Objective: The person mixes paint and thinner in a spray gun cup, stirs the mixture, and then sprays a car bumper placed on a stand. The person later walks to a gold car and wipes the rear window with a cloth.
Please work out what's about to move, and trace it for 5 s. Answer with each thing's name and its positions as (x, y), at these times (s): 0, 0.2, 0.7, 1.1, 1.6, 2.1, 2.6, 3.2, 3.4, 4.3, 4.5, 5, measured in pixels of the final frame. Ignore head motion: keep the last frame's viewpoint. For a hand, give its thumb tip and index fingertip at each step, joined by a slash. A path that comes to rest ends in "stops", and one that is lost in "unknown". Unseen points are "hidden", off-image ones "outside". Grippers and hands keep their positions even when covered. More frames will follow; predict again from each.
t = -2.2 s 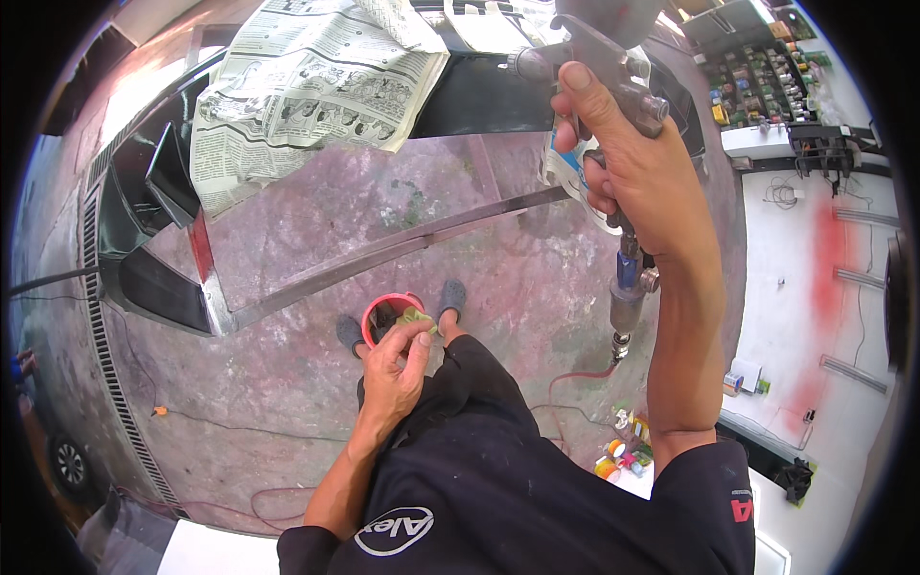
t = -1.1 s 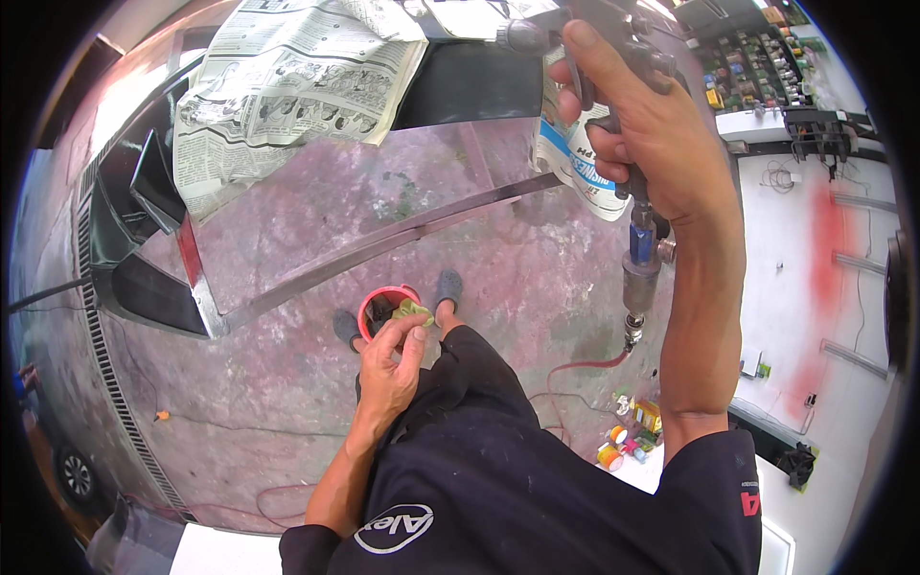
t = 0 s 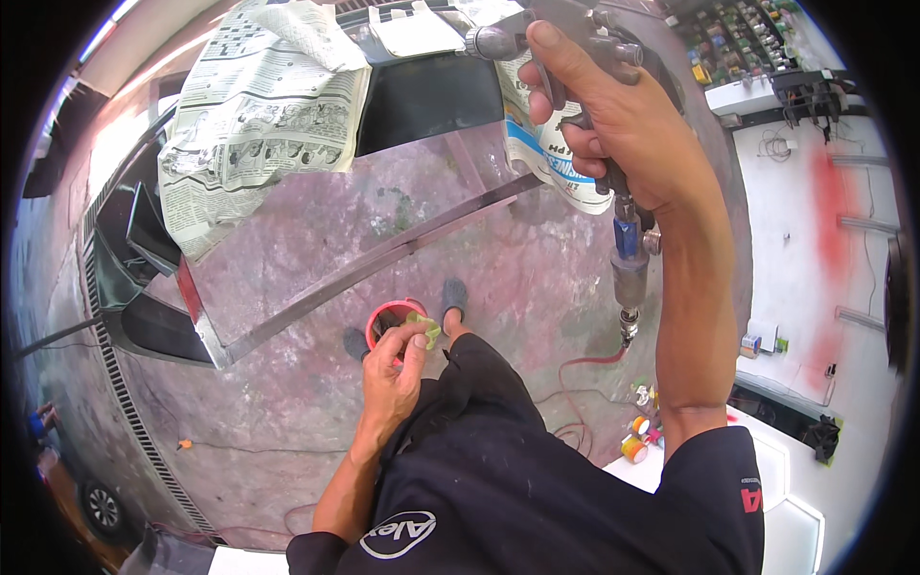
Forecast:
metal paint spray gun with cup: (586, 36) (603, 34) (616, 46) (579, 64) (563, 96) (580, 99) (504, 111) (502, 89) (531, 82) (528, 63) (518, 64) (572, 84)
right hand: (528, 30)/(531, 84) (547, 29)/(547, 77) (562, 38)/(562, 84) (538, 74)/(533, 121) (522, 112)/(511, 140) (535, 108)/(531, 143) (461, 138)/(464, 152) (450, 110)/(457, 137) (483, 95)/(485, 131) (478, 74)/(484, 116) (468, 77)/(475, 118) (532, 92)/(524, 125)

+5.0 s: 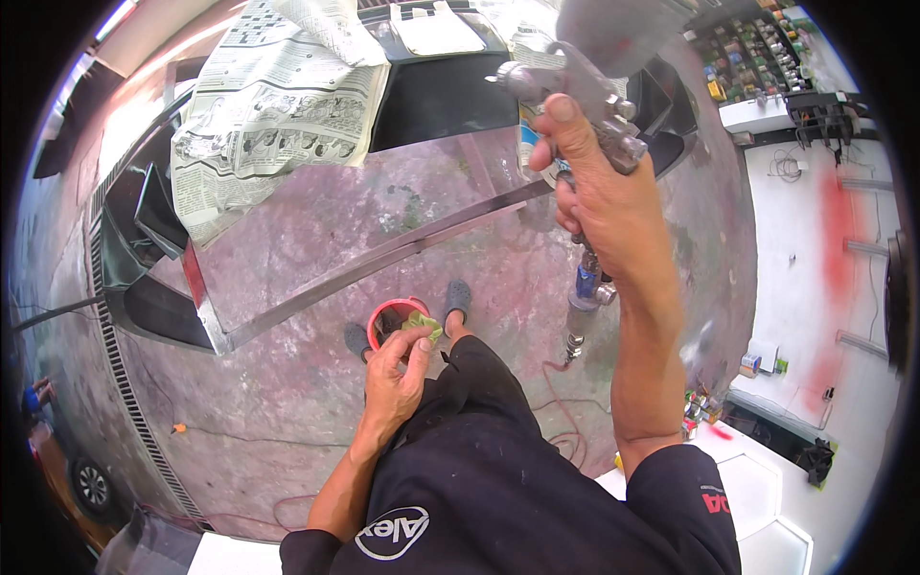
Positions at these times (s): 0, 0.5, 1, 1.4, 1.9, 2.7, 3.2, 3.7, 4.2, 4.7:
metal paint spray gun with cup: (589, 98) (572, 99) (603, 105) (613, 104) (582, 111) (621, 140) (615, 156) (605, 160) (530, 152) (484, 143)
right hand: (550, 103)/(539, 135) (534, 100)/(524, 133) (564, 109)/(550, 141) (574, 109)/(561, 138) (544, 119)/(532, 141) (595, 139)/(567, 168) (593, 149)/(564, 176) (574, 164)/(554, 186) (492, 165)/(487, 180) (438, 168)/(454, 183)

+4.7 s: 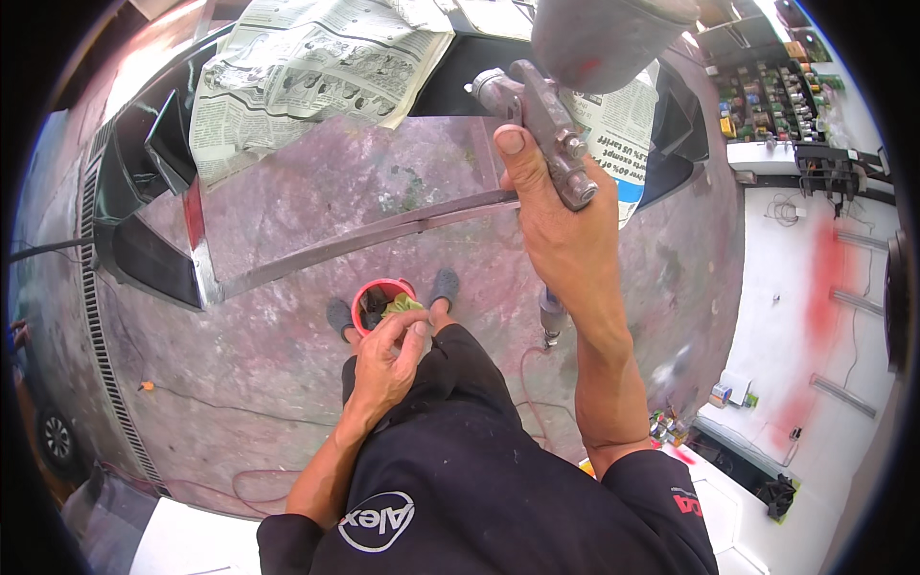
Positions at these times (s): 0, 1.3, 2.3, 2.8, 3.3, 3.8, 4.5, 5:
metal paint spray gun with cup: (546, 122) (504, 154) (497, 171) (485, 179) (534, 182) (613, 190) (609, 192) (626, 189)
right hand: (504, 134)/(504, 155) (457, 178)/(475, 187) (460, 195)/(473, 200) (450, 201)/(464, 206) (498, 196)/(497, 216) (582, 195)/(568, 217) (583, 191)/(565, 225) (602, 184)/(581, 204)

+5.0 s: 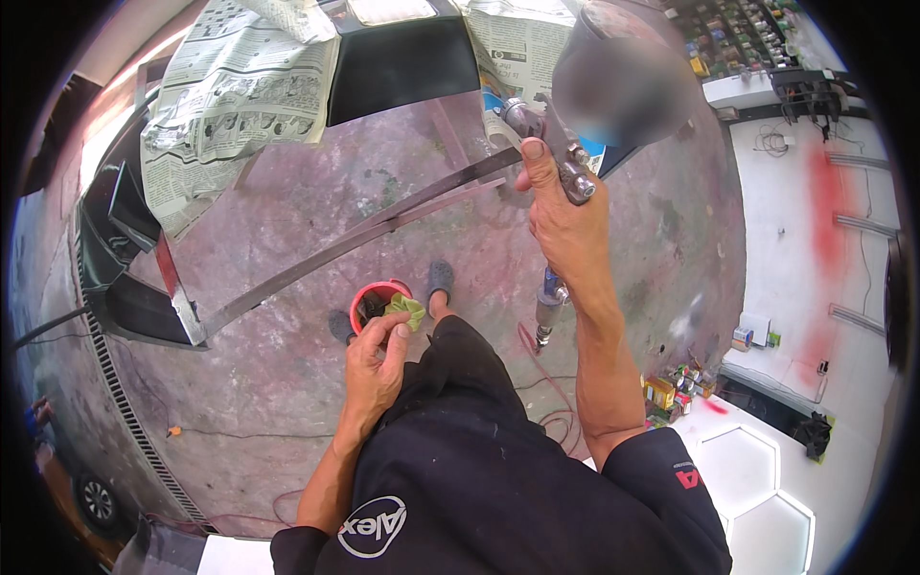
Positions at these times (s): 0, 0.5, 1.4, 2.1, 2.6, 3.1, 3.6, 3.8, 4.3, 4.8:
metal paint spray gun with cup: (561, 141) (489, 154) (524, 137) (549, 122) (483, 120) (536, 106) (514, 99) (453, 106) (522, 85) (449, 65)
right hand: (525, 141)/(519, 169) (451, 174)/(452, 184) (485, 141)/(485, 171) (515, 124)/(512, 180) (442, 130)/(458, 182) (497, 105)/(494, 154) (467, 108)/(473, 148) (406, 126)/(413, 135) (471, 88)/(478, 141) (399, 81)/(413, 112)

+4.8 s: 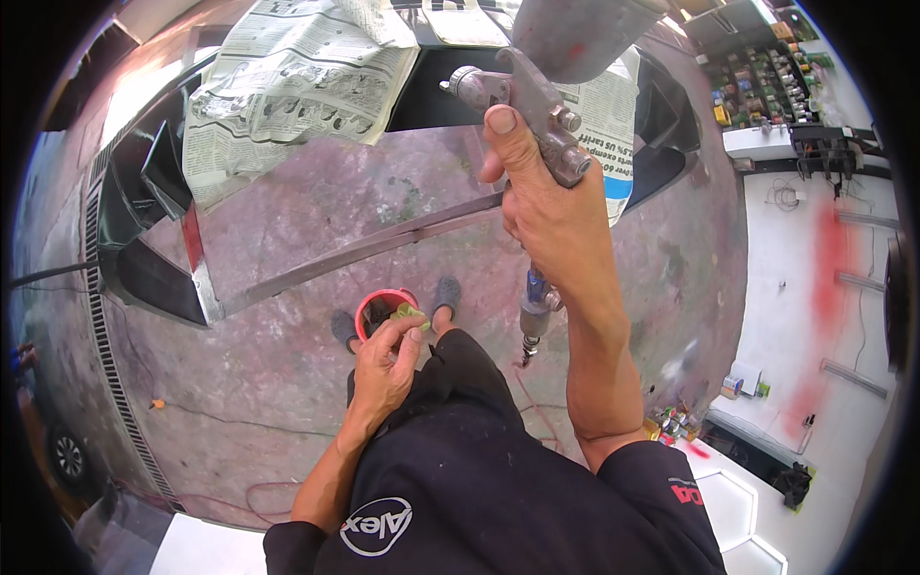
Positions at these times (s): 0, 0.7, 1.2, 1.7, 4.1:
metal paint spray gun with cup: (535, 103) (606, 126) (643, 122) (610, 88) (455, 436)
left hand: (417, 330)/(420, 320) (429, 329)/(433, 318) (430, 330)/(432, 320) (424, 333)/(427, 322) (320, 414)/(321, 413)
right hand: (495, 110)/(488, 138) (569, 123)/(553, 145) (606, 119)/(586, 148) (569, 86)/(559, 126) (456, 459)/(472, 436)

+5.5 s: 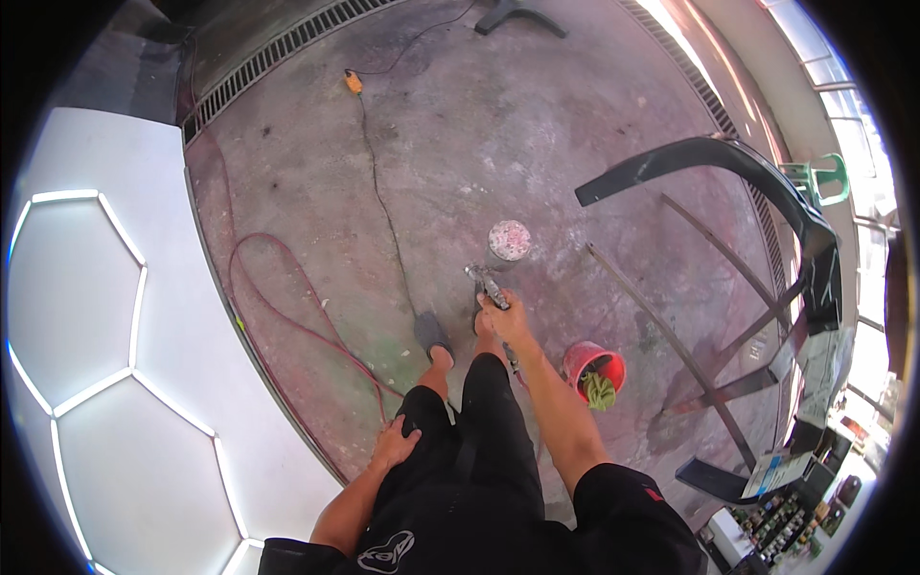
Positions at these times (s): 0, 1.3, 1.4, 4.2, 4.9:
metal paint spray gun with cup: (494, 280) (499, 184) (499, 184) hidden hidden
left hand: (418, 433)/(399, 414) (451, 355)/(414, 355) (448, 358)/(412, 356) unknown
right hand: (480, 301)/(486, 296) (509, 217)/(517, 221) (510, 218)/(518, 223) unknown

